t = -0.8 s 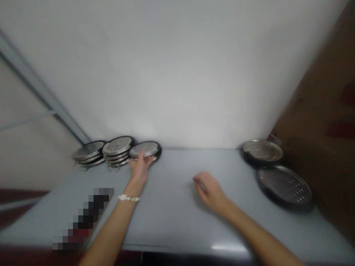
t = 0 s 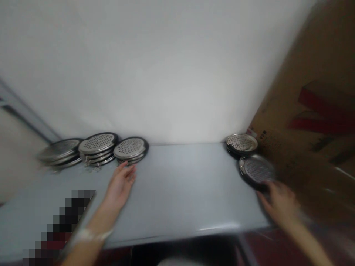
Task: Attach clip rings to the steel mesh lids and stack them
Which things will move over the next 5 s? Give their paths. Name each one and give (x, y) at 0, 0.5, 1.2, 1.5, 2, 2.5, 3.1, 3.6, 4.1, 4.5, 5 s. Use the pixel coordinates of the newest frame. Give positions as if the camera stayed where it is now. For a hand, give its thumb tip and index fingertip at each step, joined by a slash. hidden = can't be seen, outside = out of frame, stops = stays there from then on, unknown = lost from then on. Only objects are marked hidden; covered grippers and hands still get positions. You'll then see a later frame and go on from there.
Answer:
black round cover: (257, 182) (256, 183) (258, 189) (251, 199) (190, 183) (188, 180) (201, 171) (201, 174) (208, 159) stops
perforated steel lid: (258, 170) (258, 171) (262, 176) (248, 183) (182, 172) (168, 165) (163, 166) stops
thin steel mesh disc: (259, 171) (260, 172) (263, 177) (251, 184) (184, 170) (171, 163) (165, 165) stops
round steel tray with white lining: hidden hidden hidden hidden hidden (178, 173) (190, 164) (189, 165) (181, 183) stops
left hand: (133, 169)/(129, 163) (146, 162)/(143, 156) (152, 169)/(150, 164) (159, 170)/(158, 165) (174, 165)/(175, 164) (162, 159)/(159, 156) (153, 162)/(152, 157) (183, 179)/(182, 175) (173, 167)/(175, 166) (170, 169)/(165, 158) (171, 169)/(166, 158)
right hand: (260, 189)/(264, 182) (260, 190)/(263, 186) (262, 194)/(266, 192) (253, 205)/(257, 202) (203, 179)/(197, 175) (194, 166)/(192, 163) (203, 157)/(202, 155) (202, 158)/(202, 158) (214, 152)/(216, 150) (190, 172)/(192, 170) (190, 172)/(191, 177)

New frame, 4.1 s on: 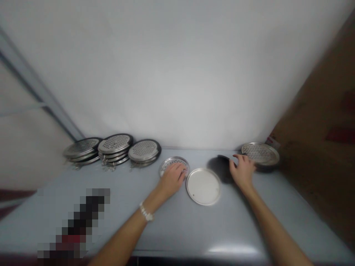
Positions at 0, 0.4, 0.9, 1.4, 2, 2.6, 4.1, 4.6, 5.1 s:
thin steel mesh disc: (176, 167) (177, 168) (177, 168) (179, 166) (206, 199) (203, 194) (198, 196) stops
left hand: (185, 173)/(187, 171) (182, 174)/(177, 163) (183, 175)/(179, 162) (183, 170)/(177, 158) (206, 219)/(208, 187) (203, 212)/(203, 174) (184, 175)/(184, 173) (170, 170)/(171, 165) (166, 169)/(164, 159)
right hand: (230, 160)/(231, 158) (203, 180)/(205, 178) (204, 180)/(204, 185) (204, 179)/(205, 186) (215, 167)/(213, 172) (213, 168)/(211, 172) (210, 171)/(209, 176) (208, 173)/(208, 178) (208, 173)/(207, 179)

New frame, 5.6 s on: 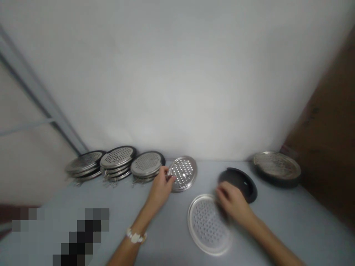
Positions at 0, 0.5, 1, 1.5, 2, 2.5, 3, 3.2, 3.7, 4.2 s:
black round cover: (238, 185) (238, 185) (238, 185) (238, 185) (238, 185) (238, 185) (238, 185) (238, 185) (237, 183) (227, 190)
perforated steel lid: (182, 174) (189, 173) (201, 181) (210, 217) (210, 228) (215, 223) (220, 195) (213, 198) (206, 190) (207, 195)
round steel tray with white lining: (210, 225) (210, 225) (210, 225) (210, 225) (210, 225) (219, 229) (224, 206) (215, 209) (206, 204) (207, 208)
left hand: (174, 176)/(171, 172) (177, 178)/(181, 174) (182, 186)/(187, 184) (208, 239)/(213, 211) outside/(213, 205) (203, 252)/(217, 203) (211, 206)/(206, 189) (205, 195)/(204, 195) (196, 186)/(195, 190) (200, 192)/(194, 184)
right hand: (218, 190)/(219, 197) (218, 189)/(219, 197) (223, 178)/(218, 187) (214, 193)/(212, 193) (211, 198)/(208, 200) (214, 195)/(212, 198) (227, 178)/(225, 182) (222, 182)/(220, 185) (241, 175)/(240, 173) (231, 184)/(227, 177)

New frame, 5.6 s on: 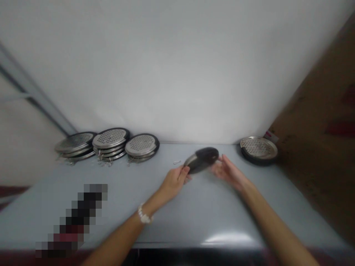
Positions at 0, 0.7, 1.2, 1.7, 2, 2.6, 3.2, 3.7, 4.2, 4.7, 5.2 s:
small metal clip: (177, 163) (177, 163) (179, 166) (181, 170) (192, 174) (198, 173) (195, 175) stops
small metal ring: hidden (184, 176) (184, 176) (184, 176) (184, 177) (184, 177) (193, 178) (195, 182) hidden hidden hidden
left hand: (189, 167)/(191, 175) (175, 168)/(178, 163) (180, 169)/(180, 168) (180, 171)/(182, 172) (188, 171)/(191, 173) (184, 178)/(185, 179) (192, 177)/(192, 180) (194, 176)/(196, 178) (193, 182)/(194, 183) stops
right hand: (218, 156)/(212, 165) (215, 159)/(215, 161) (206, 168)/(207, 159) (216, 164)/(210, 159) (198, 175)/(195, 171) (198, 170)/(200, 177) (197, 172)/(196, 178) (197, 172)/(195, 178) (195, 174)/(194, 182) stops

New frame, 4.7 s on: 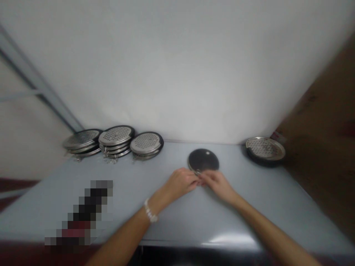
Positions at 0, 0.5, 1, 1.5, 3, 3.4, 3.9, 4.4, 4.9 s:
left hand: (198, 182)/(197, 183) (197, 182)/(196, 183) (194, 179)/(196, 179) (194, 178)/(194, 179) (199, 174)/(200, 176) (200, 177)/(198, 179) stops

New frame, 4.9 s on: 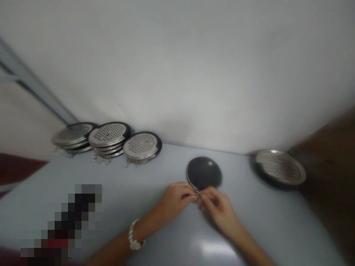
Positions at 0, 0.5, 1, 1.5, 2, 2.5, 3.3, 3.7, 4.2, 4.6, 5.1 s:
small metal clip: (198, 195) (199, 196) (197, 195) (198, 193) (199, 193) (200, 195) (194, 184) (195, 184) (197, 184) (197, 185) (198, 187)
left hand: (197, 196)/(199, 200) (198, 201)/(199, 204) (196, 195)/(194, 199) (196, 195)/(199, 202) (197, 194)/(199, 194) (197, 194)/(200, 195) (192, 181)/(195, 183) (193, 182)/(196, 183) (192, 182)/(191, 183) (193, 183)/(191, 184) (193, 185)/(191, 187)
right hand: (201, 194)/(198, 200) (204, 192)/(202, 197) (201, 195)/(200, 197) (203, 194)/(199, 193) (201, 196)/(198, 190) (200, 197)/(200, 201) (201, 187)/(197, 189) (202, 187)/(197, 189) stops

